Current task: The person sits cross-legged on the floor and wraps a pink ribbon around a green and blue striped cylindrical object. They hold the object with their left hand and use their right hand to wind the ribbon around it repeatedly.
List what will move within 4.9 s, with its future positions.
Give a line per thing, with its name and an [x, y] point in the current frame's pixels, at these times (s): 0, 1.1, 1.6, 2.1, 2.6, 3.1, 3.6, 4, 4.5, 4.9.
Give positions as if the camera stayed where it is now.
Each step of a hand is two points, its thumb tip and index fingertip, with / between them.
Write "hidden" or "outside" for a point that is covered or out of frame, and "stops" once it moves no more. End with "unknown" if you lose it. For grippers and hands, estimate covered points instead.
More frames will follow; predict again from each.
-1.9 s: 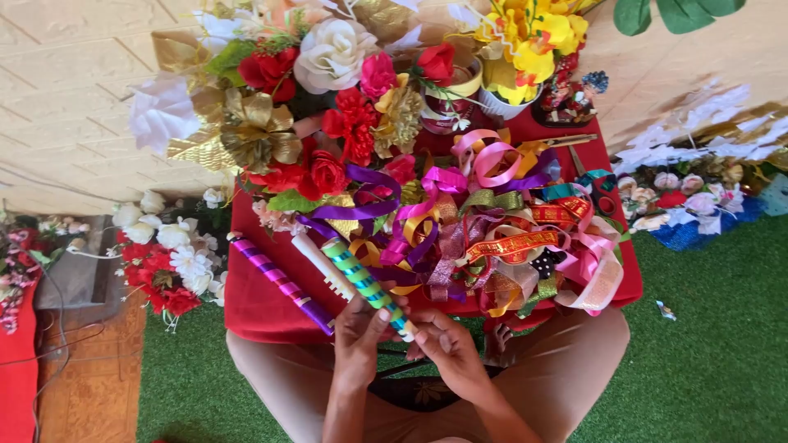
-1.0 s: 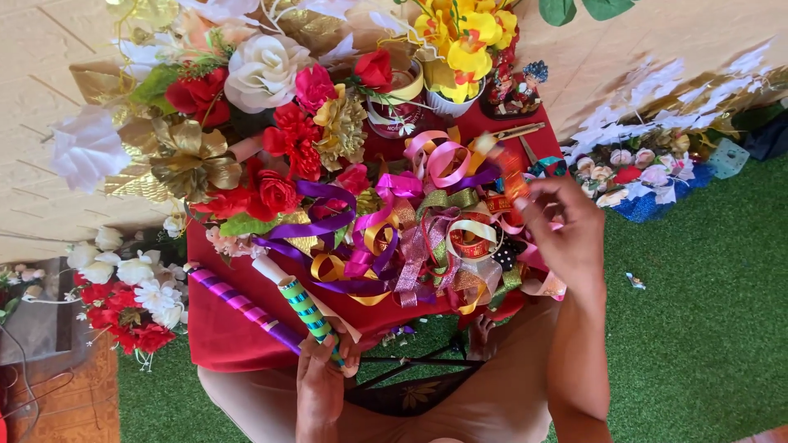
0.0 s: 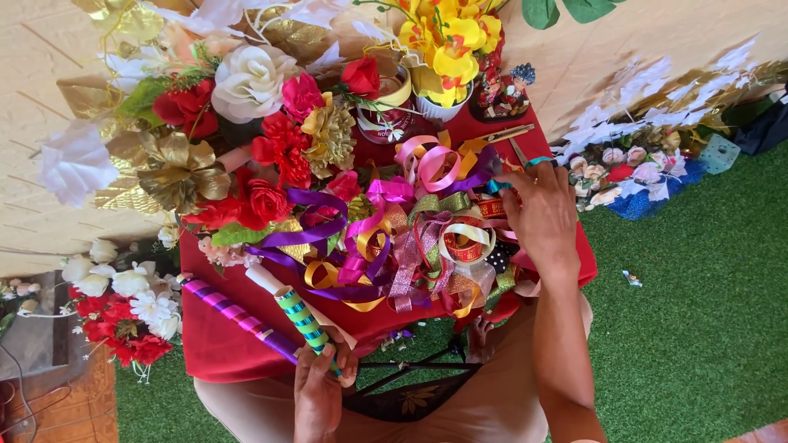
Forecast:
green and blue striped tube: [308, 325] [322, 326] [321, 327] [325, 317] [317, 263] [204, 286] [372, 250] [379, 242] [367, 251] [428, 242]
light pink ribbon: [540, 239] [540, 239] [540, 239] [540, 239] [540, 239] [540, 239] [540, 239] [532, 236] [518, 193] [451, 261]
cream ribbon: [467, 241] [467, 241] [466, 232] [480, 229] [403, 260] [384, 228] [414, 214] [430, 232] [387, 268] [387, 268]
left hand: [331, 345]/[335, 340] [333, 345]/[352, 339] [337, 348]/[350, 343] [362, 335]/[360, 327] [381, 263]/[377, 266] [274, 258]/[268, 267] [387, 253]/[376, 240] [400, 254]/[331, 217] [394, 253]/[352, 219] [448, 248]/[449, 226]
right hand: [510, 190]/[502, 175] [461, 239]/[455, 214] [474, 214]/[469, 210] [487, 206]/[479, 197] [443, 269]/[426, 261] [507, 189]/[506, 171] [457, 225]/[442, 212] [517, 246]/[517, 229] [535, 200]/[537, 197] [452, 250]/[456, 248]

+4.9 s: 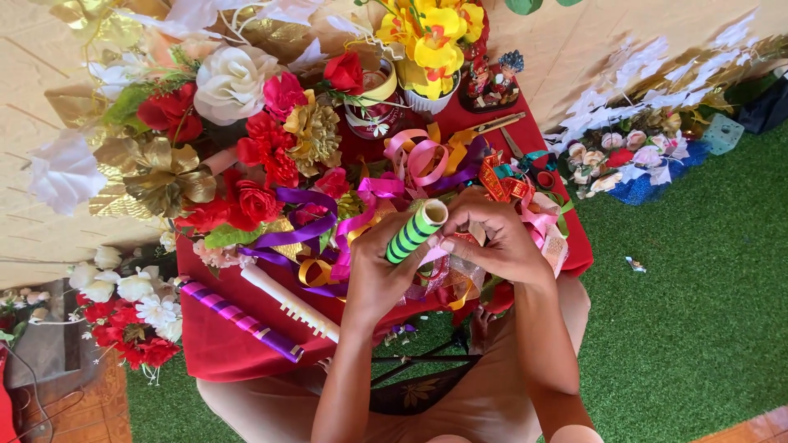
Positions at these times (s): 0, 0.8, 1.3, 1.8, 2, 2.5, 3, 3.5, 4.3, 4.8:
green and blue striped tube: [414, 234] [360, 256] [373, 269] [337, 283] [331, 286] [336, 292] [340, 290] [346, 288] [354, 297] [349, 300]
light pink ribbon: [436, 251] [417, 278] [410, 289] [378, 306] [365, 333] [345, 349] [354, 340] [357, 341] [379, 335] [389, 327]
left hand: [434, 239]/[434, 217] [397, 286]/[403, 281] [403, 290]/[407, 293] [339, 296]/[362, 284] [321, 299]/[351, 282] [336, 309]/[358, 268] [344, 308]/[357, 262] [368, 317]/[367, 294] [381, 336]/[376, 275] [377, 340]/[367, 271]
right hand: [438, 241]/[441, 239] [448, 258]/[442, 263] [411, 302]/[398, 276] [408, 307]/[403, 303] [394, 321]/[389, 320] [370, 340]/[379, 338] [367, 329]/[381, 327] [371, 326]/[386, 325] [382, 336]/[391, 332] [379, 338]/[381, 328]

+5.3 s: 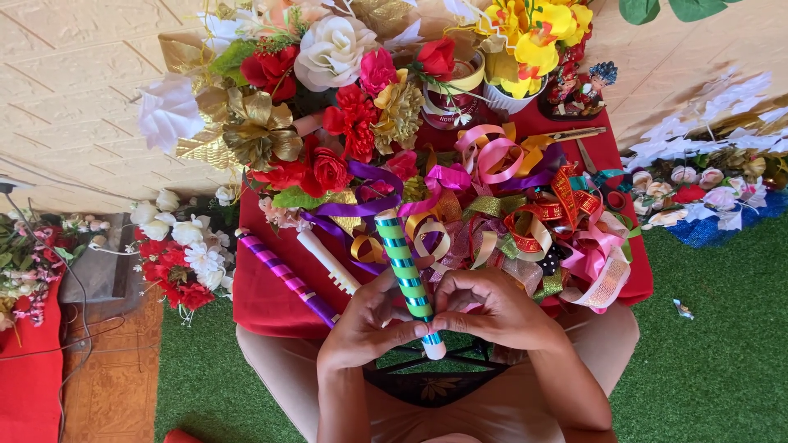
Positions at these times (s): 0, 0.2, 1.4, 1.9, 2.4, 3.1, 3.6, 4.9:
green and blue striped tube: [409, 283] [409, 284] [359, 291] [352, 290] [349, 281] [368, 286] [378, 312] [344, 296]
light pink ribbon: [451, 315] [435, 327] [406, 307] [398, 290] [396, 290] [437, 329] [456, 262] [459, 353]
left hand: [430, 327]/[431, 261] [430, 330]/[431, 261] [396, 314]/[375, 282] [389, 296]/[368, 277] [385, 277]/[357, 268] [408, 287]/[383, 271] [415, 328]/[392, 303] [384, 307]/[362, 287]
right hand: [434, 328]/[438, 315] [433, 323]/[440, 311] [426, 317]/[413, 296] [402, 301]/[400, 284] [403, 309]/[405, 296] [434, 315]/[426, 309] [441, 262]/[462, 227] [533, 369]/[539, 380]

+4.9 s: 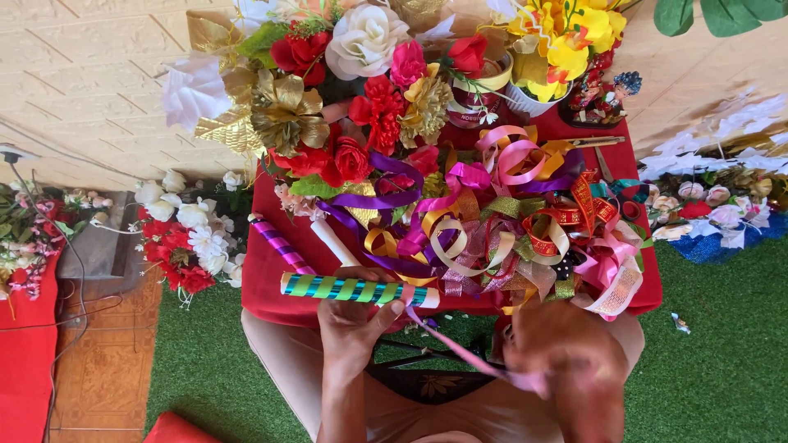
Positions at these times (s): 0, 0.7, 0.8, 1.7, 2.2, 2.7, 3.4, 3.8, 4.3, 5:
green and blue striped tube: [358, 290] [371, 290] [371, 291] [367, 286] [368, 280] [369, 281] [371, 281] [370, 276] [379, 287] [372, 325]
light pink ribbon: [468, 354] [419, 302] [420, 304] [414, 302] [416, 291] [418, 294] [424, 297] [416, 305] [435, 308] [490, 363]
left hand: [398, 304]/[376, 282] [415, 310]/[398, 284] [415, 310]/[400, 287] [410, 305]/[397, 285] [411, 293]/[399, 281] [409, 299]/[405, 287] [416, 306]/[392, 268] [405, 309]/[397, 293] [408, 321]/[403, 284] [408, 342]/[398, 292]
right hand: [538, 375]/[544, 386] [421, 324]/[420, 298] [417, 325]/[419, 301] [416, 317]/[417, 301] [419, 305]/[418, 293] [421, 308]/[420, 295] [425, 306]/[428, 299] [422, 343]/[419, 306] [453, 311]/[451, 306] [436, 344]/[437, 327]

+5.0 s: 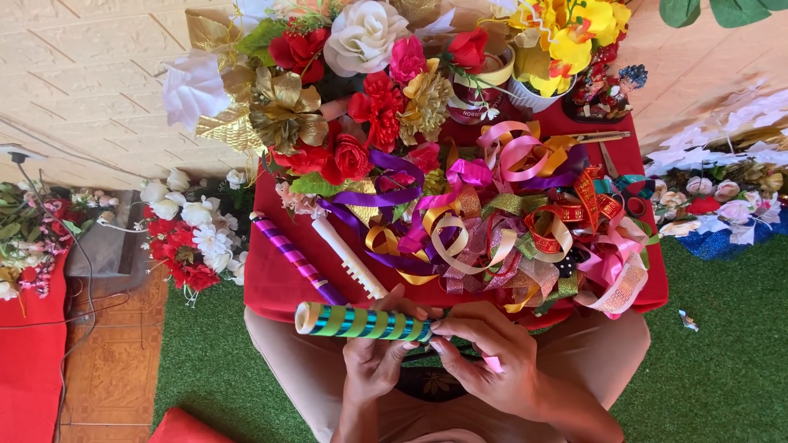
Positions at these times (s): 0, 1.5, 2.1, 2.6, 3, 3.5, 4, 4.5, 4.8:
green and blue striped tube: [372, 324] [378, 342] [380, 351] [389, 342] [375, 340] [370, 372] [372, 361] [375, 355] [379, 346]
light pink ribbon: [490, 362] [491, 362] [496, 364] [486, 364] [475, 370] [476, 376] [475, 373] stops
left hand: [408, 340]/[397, 290] [410, 341]/[414, 316] [413, 343]/[418, 321] [416, 340]/[421, 312] [408, 341]/[410, 312] [406, 350]/[410, 332] [412, 346]/[410, 326] [414, 343]/[415, 322] [418, 343]/[417, 321]
right hand: [435, 342]/[437, 325] [437, 342]/[439, 330] [442, 347]/[439, 335] [445, 334]/[445, 324] [436, 350]/[439, 331] [439, 349]/[437, 342] [435, 350]/[436, 337] [435, 348]/[438, 334] [444, 349]/[443, 336]

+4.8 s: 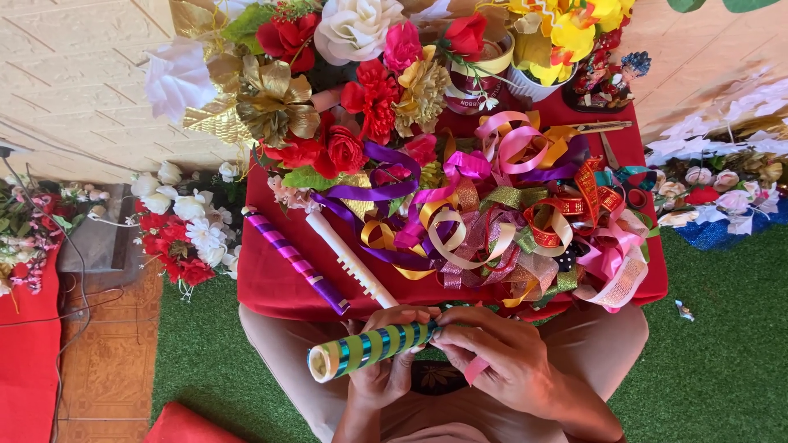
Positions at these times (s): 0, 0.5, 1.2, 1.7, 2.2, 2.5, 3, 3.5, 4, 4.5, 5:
green and blue striped tube: [376, 346] [392, 342] [402, 326] [375, 329] [375, 332] [380, 328] [392, 328] [401, 321] [372, 333] [369, 350] [382, 345]
left hand: [415, 342]/[414, 319] [420, 343]/[425, 314] [425, 338]/[427, 318] [415, 336]/[413, 316] [413, 338]/[415, 318] [418, 340]/[417, 315] [422, 338]/[425, 316] [428, 338]/[430, 318] [412, 337]/[412, 311] [409, 345]/[410, 322] [422, 344]/[422, 317]
right hand: [441, 348]/[440, 335] [451, 337]/[448, 326] [458, 337]/[459, 335] [447, 347]/[437, 331] [437, 349]/[439, 332] [439, 348]/[442, 338] [450, 338]/[445, 325] [453, 335]/[450, 327] [436, 346]/[441, 331] [439, 355]/[438, 335] [445, 344]/[448, 328]

